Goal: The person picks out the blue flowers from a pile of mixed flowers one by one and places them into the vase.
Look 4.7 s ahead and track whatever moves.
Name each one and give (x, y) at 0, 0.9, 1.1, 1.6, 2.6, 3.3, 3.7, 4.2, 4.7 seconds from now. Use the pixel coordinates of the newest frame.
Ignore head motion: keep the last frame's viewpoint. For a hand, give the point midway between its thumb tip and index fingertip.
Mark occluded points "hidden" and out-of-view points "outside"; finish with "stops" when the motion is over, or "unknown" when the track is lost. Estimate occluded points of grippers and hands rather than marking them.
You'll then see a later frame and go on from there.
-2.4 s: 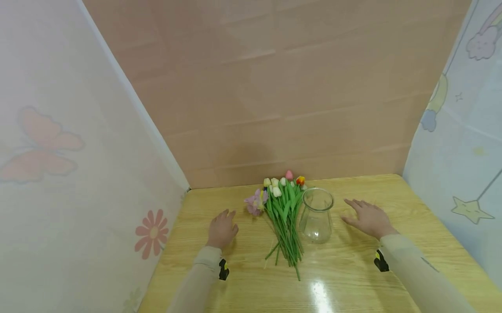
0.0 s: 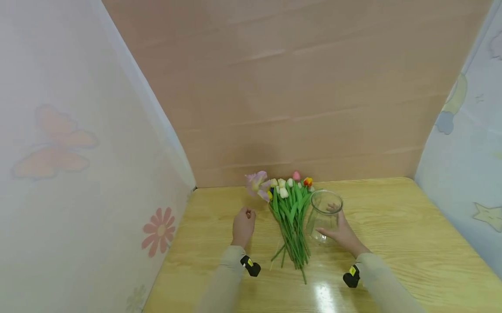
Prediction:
lilac flower with thin stem: (255, 194) (237, 211) stops
white tulip: (293, 226) (293, 226) (293, 226) (293, 226) (292, 223) (270, 203) (241, 204) (229, 219) (226, 223)
left hand: (258, 215) (239, 227) (239, 228) (285, 228) (300, 234) (273, 213) (242, 215) (232, 227) (227, 232)

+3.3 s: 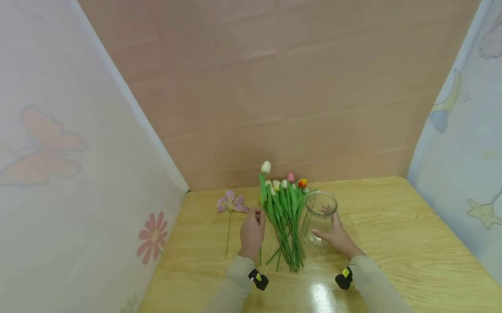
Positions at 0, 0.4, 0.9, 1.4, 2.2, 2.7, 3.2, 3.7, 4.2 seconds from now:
white tulip: (263, 206) (233, 207) (222, 223) (219, 228) stops
red-orange tulip: (296, 217) (296, 217) (296, 217) (296, 217) (296, 217) (296, 217) (293, 217) (284, 215) (253, 204)
left hand: (266, 216) (236, 218) (225, 230) (220, 236) (286, 230) (297, 236) (297, 237) (287, 222) (254, 214)

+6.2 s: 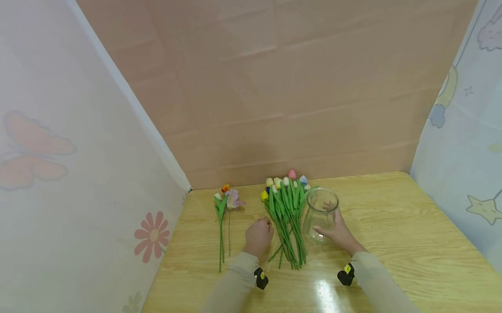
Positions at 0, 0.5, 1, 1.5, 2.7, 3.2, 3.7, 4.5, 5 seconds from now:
cream tulip: (280, 214) (280, 214) (271, 215) (257, 207) (210, 224) stops
bright yellow tulip: (278, 223) (278, 223) (278, 223) (278, 223) (278, 223) (278, 223) (278, 223) (278, 225) (264, 224)
left hand: (274, 229) (285, 241) (277, 229) (260, 216) (213, 235) (213, 234) (257, 219) (289, 244) (269, 228)

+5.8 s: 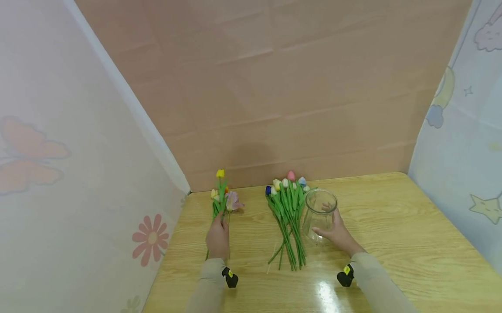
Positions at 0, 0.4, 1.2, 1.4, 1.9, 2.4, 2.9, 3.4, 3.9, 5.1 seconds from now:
bright yellow tulip: (221, 209) (218, 222) stops
pale peach tulip: (283, 215) (283, 215) (283, 215) (283, 215) (283, 215) (283, 215) (283, 215) (283, 215) (279, 215) (219, 209)
left hand: (227, 219) (222, 232) (223, 233) (239, 226) (285, 237) (291, 245) (291, 240) (294, 243) (285, 226) (223, 219)

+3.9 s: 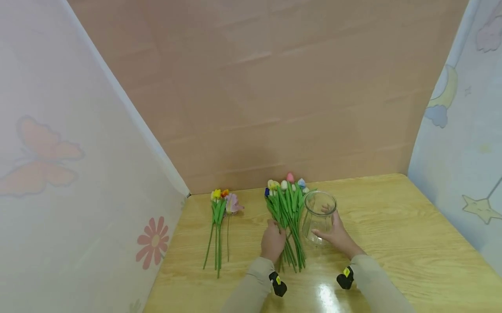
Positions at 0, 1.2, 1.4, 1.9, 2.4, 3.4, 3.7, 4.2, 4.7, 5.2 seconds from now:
pale peach tulip: (278, 217) (218, 212) (216, 220) (217, 224) (221, 227) stops
pale yellow tulip: (284, 220) (284, 220) (284, 220) (284, 220) (284, 220) (284, 220) (285, 220) (283, 220) (278, 214) (249, 199)
left hand: (284, 228) (222, 221) (221, 229) (221, 236) (240, 223) (304, 240) (301, 242) (293, 229) (284, 220) (254, 210)

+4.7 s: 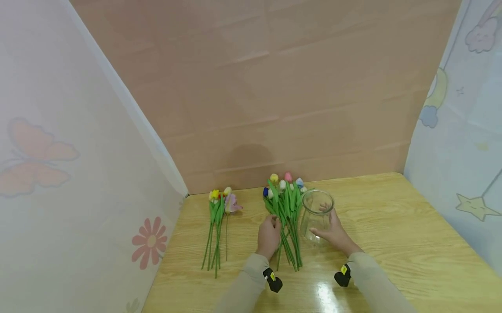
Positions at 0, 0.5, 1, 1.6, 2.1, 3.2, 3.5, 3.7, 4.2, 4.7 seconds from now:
pale yellow tulip: (276, 213) (248, 198) (223, 208) (218, 221) stops
white tulip: (288, 217) (288, 217) (288, 217) (288, 217) (288, 217) (288, 217) (287, 216) (285, 217) (278, 218) (260, 205)
left hand: (282, 219) (253, 209) (228, 218) (223, 235) (221, 236) (301, 240) (297, 237) (293, 231) (281, 223) (265, 211)

